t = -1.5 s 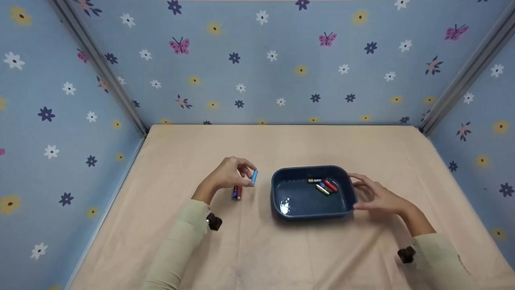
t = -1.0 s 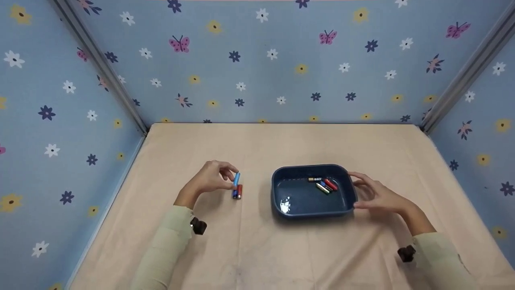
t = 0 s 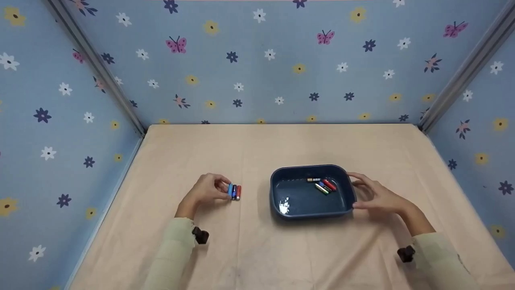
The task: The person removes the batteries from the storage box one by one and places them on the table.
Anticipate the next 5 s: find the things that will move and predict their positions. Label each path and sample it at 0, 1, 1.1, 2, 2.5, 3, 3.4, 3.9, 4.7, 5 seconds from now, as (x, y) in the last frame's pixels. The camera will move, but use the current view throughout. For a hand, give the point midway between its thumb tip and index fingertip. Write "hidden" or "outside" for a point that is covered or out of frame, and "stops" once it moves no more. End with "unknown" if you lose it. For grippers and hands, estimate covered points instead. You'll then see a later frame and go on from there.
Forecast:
left hand: (225, 188) (226, 189) (226, 188) (234, 168) (248, 168) (268, 170) (281, 172) (292, 175) (305, 182) (306, 183)

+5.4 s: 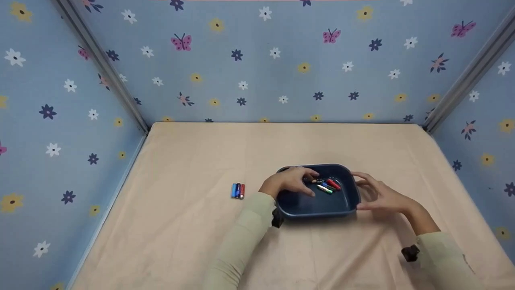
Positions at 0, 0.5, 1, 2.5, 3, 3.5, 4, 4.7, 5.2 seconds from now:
black and gold battery: (317, 180) (318, 182) (320, 183) (324, 188) (322, 189) (322, 189) (322, 190) (322, 187) (318, 188)

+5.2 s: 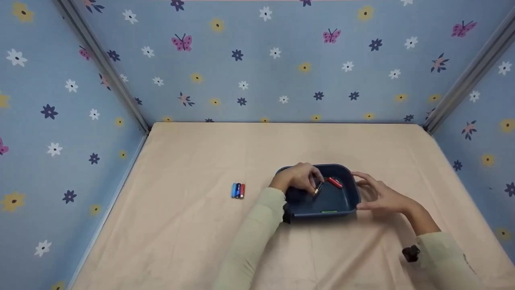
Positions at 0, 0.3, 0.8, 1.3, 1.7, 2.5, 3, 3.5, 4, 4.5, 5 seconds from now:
black and gold battery: (318, 188) (315, 185) (304, 178) (282, 170) (265, 169) (239, 171) (232, 180) (231, 189) stops
left hand: (313, 184) (309, 182) (297, 175) (276, 168) (259, 167) (233, 170) (227, 178) (225, 186) (225, 188) (225, 187) (222, 182)

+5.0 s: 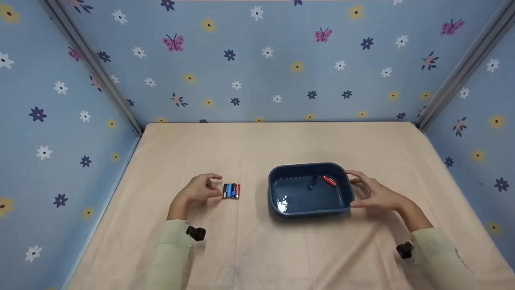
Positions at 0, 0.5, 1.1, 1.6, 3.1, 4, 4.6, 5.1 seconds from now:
left hand: (216, 183) (216, 173) (223, 165) (239, 163) (288, 185) (302, 195) (306, 202) (305, 207)

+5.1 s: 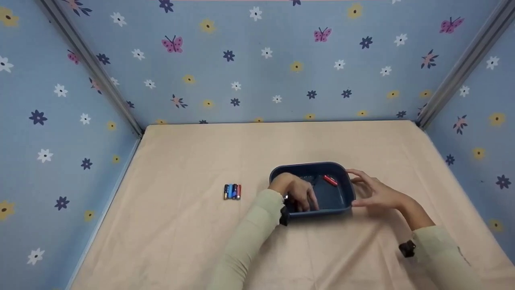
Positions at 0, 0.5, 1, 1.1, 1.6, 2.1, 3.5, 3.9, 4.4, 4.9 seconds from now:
green battery: hidden (333, 202) (332, 190) (332, 188) (333, 189) (335, 205) hidden hidden (323, 205) (321, 201)
left hand: (306, 207) (315, 200) (323, 188) (324, 186) (322, 185) (327, 193) (322, 204) (320, 205) (316, 199) (316, 196)

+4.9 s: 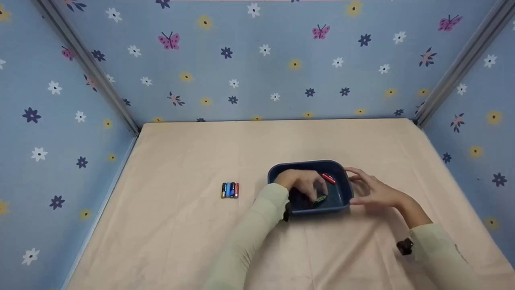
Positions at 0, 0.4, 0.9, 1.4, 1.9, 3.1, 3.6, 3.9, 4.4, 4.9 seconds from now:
green battery: (319, 199) (319, 188) (314, 185) (295, 177) (269, 173) (214, 183) (217, 188) stops
left hand: (314, 194) (312, 184) (308, 181) (289, 175) (262, 172) (208, 181) (210, 187) (212, 188) stops

